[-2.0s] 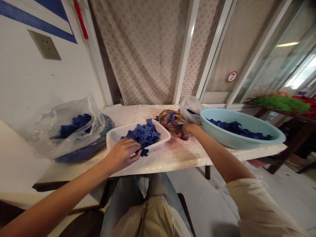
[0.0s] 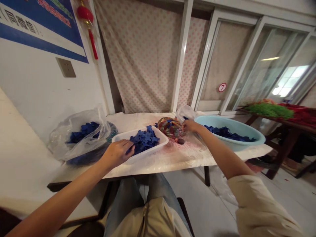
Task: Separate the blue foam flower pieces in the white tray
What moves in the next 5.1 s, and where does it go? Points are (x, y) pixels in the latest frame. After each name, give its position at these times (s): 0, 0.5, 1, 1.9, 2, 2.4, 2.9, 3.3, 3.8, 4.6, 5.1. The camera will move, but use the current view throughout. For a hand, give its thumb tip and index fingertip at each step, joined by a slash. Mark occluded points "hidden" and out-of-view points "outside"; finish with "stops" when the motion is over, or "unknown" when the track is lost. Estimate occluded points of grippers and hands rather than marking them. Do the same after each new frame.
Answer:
left hand: (134, 145)/(133, 148) (135, 136)/(133, 143) (137, 128)/(135, 134) (135, 130)/(134, 136) (135, 130)/(134, 136) (133, 129)/(132, 134) (135, 131)/(135, 136) (136, 131)/(135, 137) (136, 132)/(135, 137) (133, 128)/(131, 134) (136, 130)/(133, 136)
right hand: (179, 129)/(181, 130) (144, 134)/(143, 134) (140, 131)/(140, 132) (141, 132)/(138, 132) (140, 132)/(140, 133) (139, 140)/(143, 139) (140, 132)/(141, 133) (140, 132)/(143, 135) (140, 132)/(144, 135) (139, 140)/(145, 138) (140, 132)/(140, 133)

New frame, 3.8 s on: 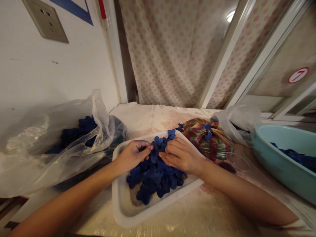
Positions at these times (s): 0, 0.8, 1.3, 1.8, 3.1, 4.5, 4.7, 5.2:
small stack of blue foam flowers: (155, 151) (151, 145) (154, 148) (152, 145) (149, 143) (159, 149) (159, 153) (158, 148)
left hand: (154, 148)/(151, 155) (150, 140)/(145, 150) (154, 144)/(149, 154) (150, 140)/(146, 150) (148, 137)/(144, 147) (156, 152)/(155, 161) (158, 157)/(159, 167) (155, 149)/(150, 159)
right hand: (162, 153)/(168, 159) (159, 169)/(169, 165) (162, 151)/(160, 151) (159, 165)/(168, 158) (159, 156)/(167, 153) (165, 148)/(170, 155) (162, 152)/(167, 157) (167, 148)/(170, 154)

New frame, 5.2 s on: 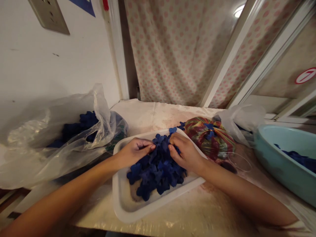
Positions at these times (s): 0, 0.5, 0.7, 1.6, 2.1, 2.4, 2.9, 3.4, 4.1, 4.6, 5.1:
left hand: (156, 147)/(151, 156) (158, 151)/(159, 158) (157, 149)/(159, 156) (157, 146)/(154, 155) (159, 155)/(155, 158) (157, 151)/(153, 157) (157, 148)/(154, 154) (160, 156)/(161, 144) (159, 156)/(162, 145) (160, 155)/(161, 144) (159, 152)/(159, 143)
right hand: (169, 145)/(172, 151) (163, 150)/(161, 149) (165, 143)/(167, 149) (159, 157)/(165, 151) (161, 149)/(169, 156) (165, 142)/(169, 147) (162, 146)/(169, 145) (162, 147)/(166, 150) (161, 149)/(166, 149) (162, 148)/(168, 150) (171, 135)/(172, 140)

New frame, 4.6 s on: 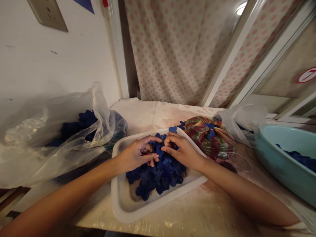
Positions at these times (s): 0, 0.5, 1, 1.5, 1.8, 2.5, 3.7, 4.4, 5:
right hand: (162, 148)/(168, 149) (170, 135)/(172, 140) (163, 146)/(169, 150) (162, 146)/(167, 149) (166, 141)/(168, 146) (161, 148)/(168, 148) (166, 144)/(168, 145) (173, 137)/(175, 138) (163, 147)/(165, 152)

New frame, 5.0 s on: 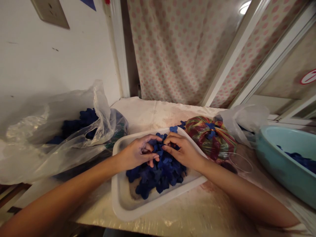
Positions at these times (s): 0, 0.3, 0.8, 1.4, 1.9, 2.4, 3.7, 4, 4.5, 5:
small stack of blue foam flowers: (159, 148) (158, 146) (158, 148) (163, 140) (161, 146) (160, 149) (157, 143) (159, 143) (159, 142) (160, 141)
left hand: (160, 156)/(161, 142) (160, 154)/(160, 141) (160, 156)/(162, 142) (159, 152)/(158, 154) (159, 156)/(160, 150) (158, 152)/(156, 153) (155, 143)/(148, 153) (155, 143)/(146, 155) (155, 143)/(149, 150) (153, 141)/(142, 152)
right hand: (163, 147)/(165, 151) (168, 136)/(169, 140) (163, 149)/(167, 150) (169, 137)/(173, 140) (161, 150)/(167, 150) (162, 148)/(170, 158) (165, 143)/(161, 143) (164, 143)/(169, 155) (166, 139)/(167, 146) (165, 141)/(166, 145)

